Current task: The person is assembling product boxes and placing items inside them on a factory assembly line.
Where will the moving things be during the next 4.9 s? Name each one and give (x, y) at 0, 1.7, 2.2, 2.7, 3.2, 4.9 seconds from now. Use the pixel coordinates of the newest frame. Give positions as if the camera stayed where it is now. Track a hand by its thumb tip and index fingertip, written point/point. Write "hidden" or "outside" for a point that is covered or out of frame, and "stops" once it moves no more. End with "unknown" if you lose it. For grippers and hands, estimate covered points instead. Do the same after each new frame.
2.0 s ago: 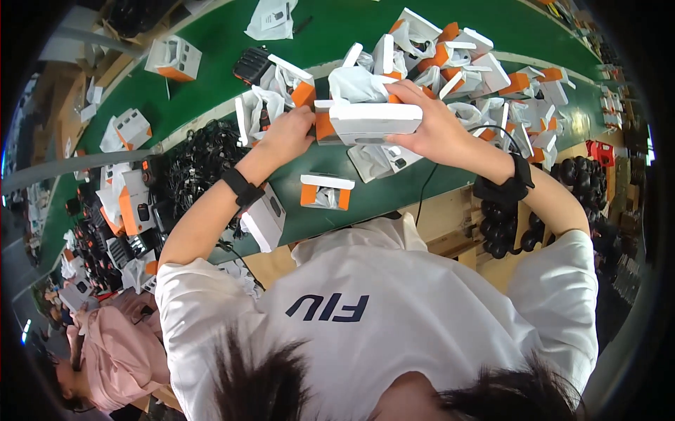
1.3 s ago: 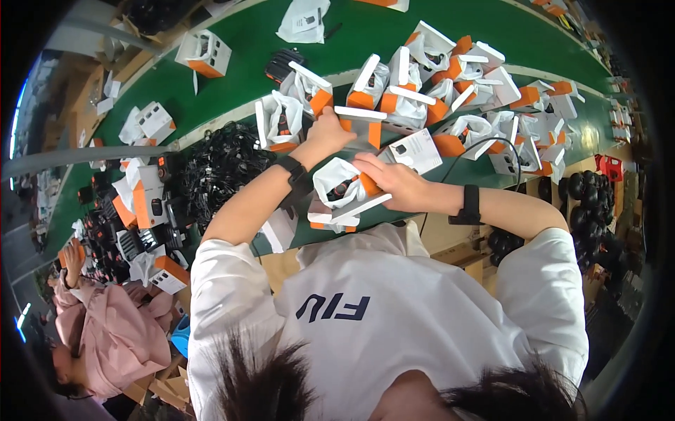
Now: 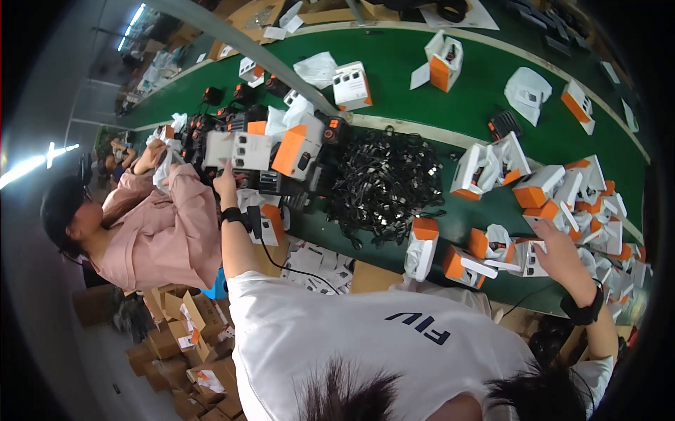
empty white-orange product box: (245, 151) (270, 115) stops
empty white-orange product box: (351, 86) (413, 85) (449, 120) (431, 117) (435, 115) (242, 154)
black portable speaker: (504, 126) (504, 126) (542, 131) (529, 116) (520, 122) (275, 133)
left hand: (229, 161)/(232, 172) (417, 99)/(387, 62) (437, 139)/(439, 90) (431, 143)/(416, 93) (438, 144)/(413, 93) (255, 156)/(229, 165)
right hand: (539, 248)/(537, 230) (546, 144)/(553, 147) (527, 144)/(538, 148) (526, 137)/(530, 133) (519, 128)/(525, 133) (263, 143)/(280, 136)

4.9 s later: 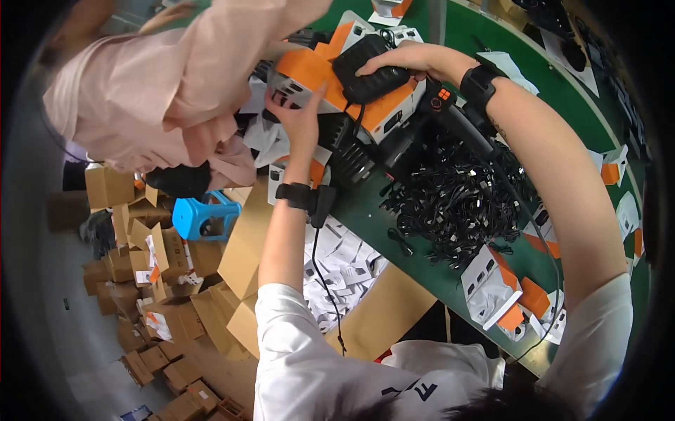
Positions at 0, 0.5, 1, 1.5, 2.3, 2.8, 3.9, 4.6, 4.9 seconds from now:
empty white-orange product box: (301, 79) (300, 55) (303, 63) (353, 76) (353, 76) (353, 76) (353, 76) (353, 76) hidden
black portable speaker: (369, 69) (355, 75) (368, 94) hidden hidden hidden hidden hidden hidden
left hand: (320, 89)/(271, 89) (319, 55)/(265, 51) (309, 88)/(284, 74) (509, 229)/(512, 203) (499, 325)/(515, 312) (509, 326)/(519, 317) (498, 323)/(505, 321) (491, 332)/(503, 324) (478, 325)/(489, 298)
right hand: (361, 73)/(379, 77) (341, 67)/(357, 63) (376, 78)/(369, 74) (608, 317)/(606, 297) (523, 347)/(528, 341) (520, 339)/(524, 333) (513, 334)/(518, 323) (529, 336)/(545, 321) (510, 349)/(517, 333)

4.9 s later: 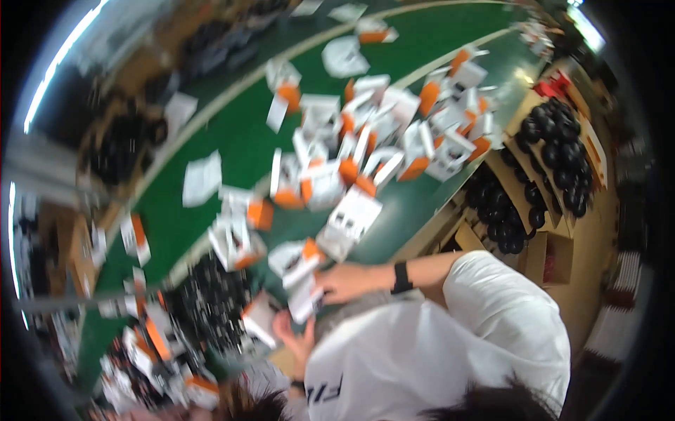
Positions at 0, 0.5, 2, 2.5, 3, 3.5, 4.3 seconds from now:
white-orange box with speaker and cable: (305, 298) (305, 296) (317, 285) (314, 287) (321, 269) (458, 52) (467, 45)
left hand: (311, 319)/(280, 314) (300, 312)/(291, 301) (319, 305)/(316, 297) (335, 276)/(331, 264) (314, 301)/(299, 271) (436, 132)/(417, 98) (389, 55)/(373, 46)
right hand: (327, 302)/(314, 294) (323, 298)/(313, 294) (348, 284)/(340, 286) (334, 293)/(325, 293) (350, 276)/(332, 238) (474, 56)/(455, 34) (472, 48)/(475, 42)

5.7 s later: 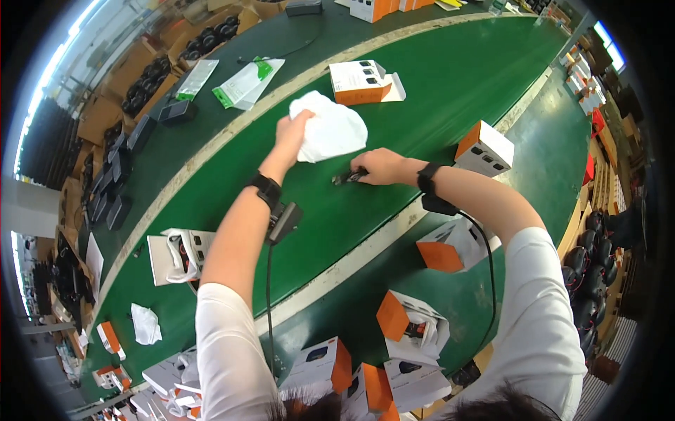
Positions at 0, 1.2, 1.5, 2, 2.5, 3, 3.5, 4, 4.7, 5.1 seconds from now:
white plastic bag: (329, 128) (326, 167) (333, 175) (316, 247) (299, 255) (272, 271) (286, 253) (247, 269) (262, 277) (247, 276)
coiled black cable: (351, 176) (387, 62) (362, 91) (336, 155) (285, 180) (301, 159) (330, 144) (283, 136) (247, 164) (246, 167)
empty white-orange product box: (361, 82) (351, 72) (333, 98) (292, 181) (248, 217) (260, 207) (283, 184) (223, 165) (202, 181) (203, 188)
small white instruction leaflet: (210, 284) (210, 284) (210, 284) (210, 284) (210, 284) (210, 284) (210, 284) (218, 286) (228, 289) (223, 285)
left hand: (311, 112)/(312, 119) (323, 169)/(310, 153) (339, 172)/(317, 158) (305, 252)/(304, 238) (305, 270)/(289, 263) (275, 284)/(265, 273) (282, 266)/(269, 251) (263, 269)/(234, 272) (275, 270)/(247, 279) (251, 276)/(230, 281)
right hand: (358, 178)/(360, 171) (366, 63)/(373, 67) (339, 98)/(352, 98) (303, 191)/(313, 185) (251, 226)/(262, 220) (260, 211)/(279, 204) (288, 187)/(304, 182) (229, 182)/(239, 178) (206, 195)/(212, 195) (213, 202)/(215, 201)

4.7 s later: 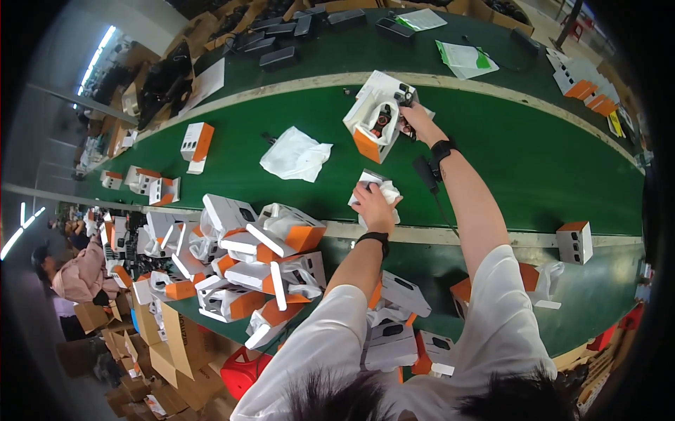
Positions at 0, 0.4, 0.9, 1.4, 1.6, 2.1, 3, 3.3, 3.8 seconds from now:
white plastic bag: (384, 196) (373, 186) (336, 172) (344, 211) (340, 229) (325, 175) (323, 136) (338, 137) (342, 121)
coiled black cable: (406, 108) (406, 110) (407, 122) (391, 183) (385, 198) (424, 111) (413, 97) (409, 93) (401, 104)
empty white-orange product box: (390, 93) (386, 97) (386, 108) (370, 174) (361, 194) (412, 143) (417, 123) (423, 138) (385, 129)
open white-orange box with bagged speaker: (374, 128) (374, 128) (384, 145) (375, 236) (374, 255) (372, 264) stops
small white instruction leaflet: (370, 181) (370, 175) (355, 185) hidden hidden hidden (325, 122) (338, 124) (337, 102)
white plastic bag: (295, 155) (295, 155) (295, 155) (295, 155) (295, 155) (341, 164) (323, 162) (325, 160) (347, 149)
left hand: (398, 199)/(371, 188) (377, 188)/(359, 178) (337, 167)/(337, 161) (359, 217)/(367, 219) (353, 231)/(357, 229) (339, 163)/(319, 158) (322, 140)/(317, 132) (332, 140)/(333, 134) (348, 124)/(347, 123)
right hand: (396, 104)/(398, 108) (396, 113)/(397, 114) (397, 122)/(398, 125) (378, 189)/(381, 189) (375, 208)/(380, 202) (418, 121)/(425, 122) (408, 98)/(414, 97) (412, 100)/(411, 87) (397, 104)/(399, 104)

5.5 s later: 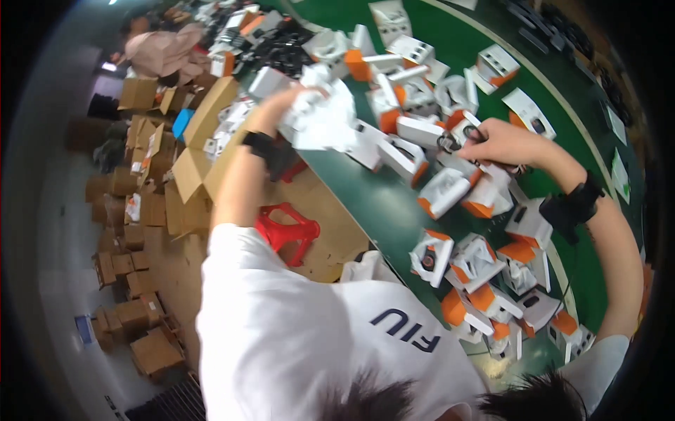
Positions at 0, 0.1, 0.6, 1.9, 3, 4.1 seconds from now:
white plastic bag: (314, 89) (308, 127) (337, 142) (352, 104) stops
coiled black cable: (469, 139) (412, 126) (394, 109) hidden hidden hidden
empty white-orange product box: (529, 114) (529, 114) (529, 114) (551, 148) (598, 182) (441, 318)
white plastic bag: (327, 121) (331, 139) (356, 131) (354, 110) stops
empty white-orange product box: (411, 53) (411, 53) (411, 53) (411, 53) (464, 66) (213, 57)
left hand: (327, 93)/(328, 96) (310, 121)/(313, 124) (340, 131)/(347, 128) (350, 74)/(338, 65) (467, 60)/(441, 45) (194, 52)/(212, 60)
right hand: (465, 150)/(484, 156) (405, 147)/(433, 150) (372, 104)/(387, 115) (558, 177)/(571, 160) (595, 198)/(608, 174) (437, 315)/(490, 236)

